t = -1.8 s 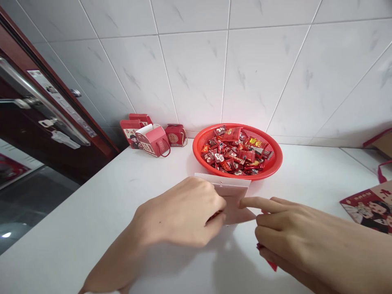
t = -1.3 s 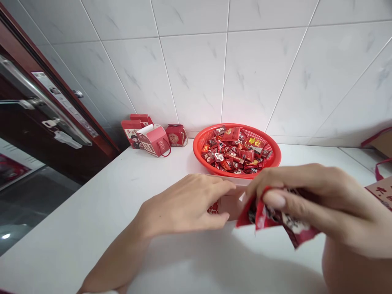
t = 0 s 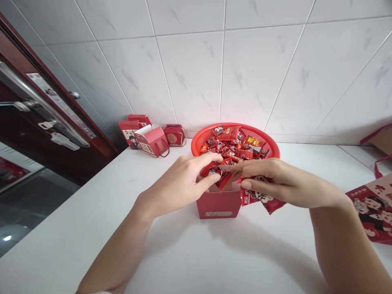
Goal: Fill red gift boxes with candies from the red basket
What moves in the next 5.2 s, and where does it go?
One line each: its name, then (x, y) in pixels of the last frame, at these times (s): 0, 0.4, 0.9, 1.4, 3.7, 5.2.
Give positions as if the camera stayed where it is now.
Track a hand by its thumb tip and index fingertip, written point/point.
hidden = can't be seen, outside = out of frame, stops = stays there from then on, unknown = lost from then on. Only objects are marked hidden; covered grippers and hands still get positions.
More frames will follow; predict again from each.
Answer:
red gift box with oval window: (219, 201) (220, 202) (219, 208) (221, 203) (232, 211) (237, 205)
bunch of red candy packets: (261, 194) (260, 193) (261, 195) (253, 178) hidden hidden
red and black wrapped candy: (217, 176) (221, 190) hidden hidden hidden hidden
left hand: (218, 174)/(223, 165) (215, 183)/(218, 200) (219, 193)/(215, 200) (222, 185)/(228, 191) (215, 210)/(209, 226) (225, 200)/(226, 207)
right hand: (240, 183)/(236, 195) (238, 183)/(235, 195) (240, 183)/(245, 195) (239, 158)/(251, 178) (254, 265)/(269, 286) (267, 176)/(268, 195)

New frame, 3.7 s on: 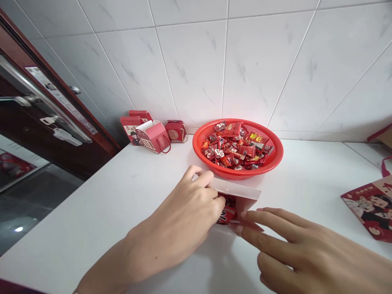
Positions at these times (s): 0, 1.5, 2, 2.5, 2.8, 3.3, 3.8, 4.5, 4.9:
red gift box with oval window: (234, 207) (239, 202) (237, 203) (244, 223) (244, 220) (238, 228) (241, 222) (238, 205) (229, 197)
red candy packet with white emblem: hidden (285, 196) (243, 178) (243, 220) (238, 202) hidden hidden hidden hidden
left hand: (217, 206)/(211, 222) (227, 196)/(228, 204) (228, 205)/(229, 188) (234, 219)/(243, 193) (233, 221)/(245, 197) (234, 219)/(251, 174) (238, 221)/(253, 178) (230, 191)/(242, 166) (227, 169)/(233, 155)
right hand: (256, 261)/(271, 282) (273, 172)/(273, 191) (257, 177)/(252, 183) (256, 210)/(259, 233) (254, 199)/(260, 223) (240, 212)/(234, 227) (249, 210)/(243, 226) (249, 202)/(236, 212) (246, 183)/(228, 183)

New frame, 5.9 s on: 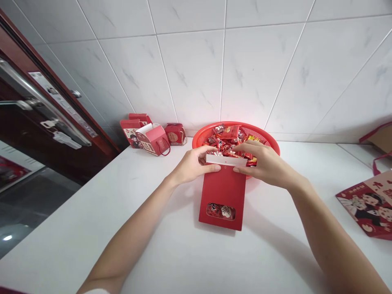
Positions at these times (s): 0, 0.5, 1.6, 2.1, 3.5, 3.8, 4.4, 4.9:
red gift box with oval window: (223, 194) (215, 170) (226, 171) (228, 178) (236, 187) (238, 189) (342, 187) (368, 204)
left hand: (223, 167)/(219, 152) (203, 137)/(202, 134) (213, 146)/(211, 143) (216, 152)/(210, 147) (229, 167)/(226, 161) (232, 171)/(231, 165) (220, 155)/(218, 154) (217, 158)/(219, 159)
right hand: (234, 166)/(231, 153) (227, 150)/(220, 149) (239, 144)/(235, 144) (239, 153)/(235, 144) (243, 159)/(247, 159) (243, 166)/(247, 173) (359, 160)/(361, 170) (388, 186)/(391, 189)

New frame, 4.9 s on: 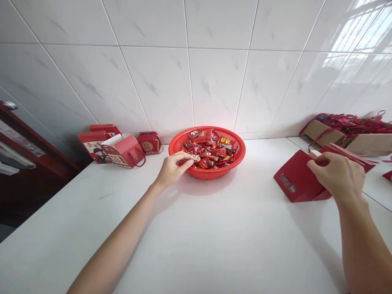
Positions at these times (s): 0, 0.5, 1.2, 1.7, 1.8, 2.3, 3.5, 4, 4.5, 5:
red gift box with cord handles and white interior: (123, 151) (123, 151) (123, 151) (123, 151) (124, 152) (137, 171) (208, 198) (213, 197) (212, 198) (209, 199)
left hand: (194, 161)/(195, 161) (194, 161)/(196, 162) (185, 155)/(186, 154) (113, 143)/(115, 139) (118, 145)/(118, 143) (130, 156)/(127, 161) (203, 181)/(186, 188) (203, 177)/(185, 191) (164, 156)/(162, 166) (167, 163)/(166, 172)
right hand: (312, 163)/(314, 165) (264, 179)/(262, 183) (272, 176)/(273, 180) (259, 180)/(260, 184) (258, 181)/(259, 185) (258, 181)/(258, 186) (239, 191)/(245, 200) (229, 210)/(239, 214) (223, 214)/(233, 217) (223, 218)/(230, 220)

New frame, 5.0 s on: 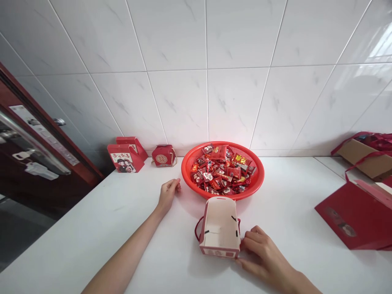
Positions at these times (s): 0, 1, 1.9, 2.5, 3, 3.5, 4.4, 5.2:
left hand: (179, 179)/(177, 189) (184, 182)/(181, 192) (185, 182)/(182, 192) (186, 183)/(182, 193) (171, 173)/(171, 183) (206, 155)/(208, 155) (212, 163)/(206, 165) (212, 156)/(207, 160)
right hand: (236, 258)/(244, 259) (257, 182)/(257, 198) (261, 174)/(265, 185) (235, 174)/(235, 170) (231, 164)/(233, 160) (233, 167)/(233, 161) (234, 164)/(231, 158) (234, 164)/(229, 157)

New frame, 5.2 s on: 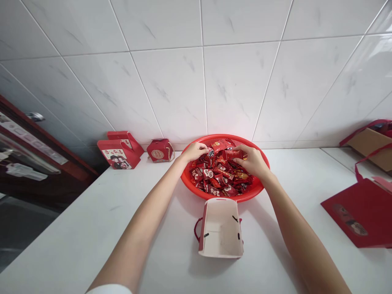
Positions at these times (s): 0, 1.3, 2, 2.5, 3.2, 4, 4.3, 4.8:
left hand: (211, 150)/(206, 155) (211, 147)/(207, 152) (210, 146)/(209, 150) (203, 149)/(209, 149) (203, 150)/(209, 150) (204, 150)/(209, 150) (204, 150)/(209, 150) (207, 151)/(210, 151)
right hand: (235, 159)/(230, 152) (229, 173)/(229, 172) (231, 179)/(232, 171) (233, 166)/(227, 161) (232, 161)/(227, 156) (232, 160)/(227, 157) (232, 160)/(226, 158) (231, 158)/(228, 154)

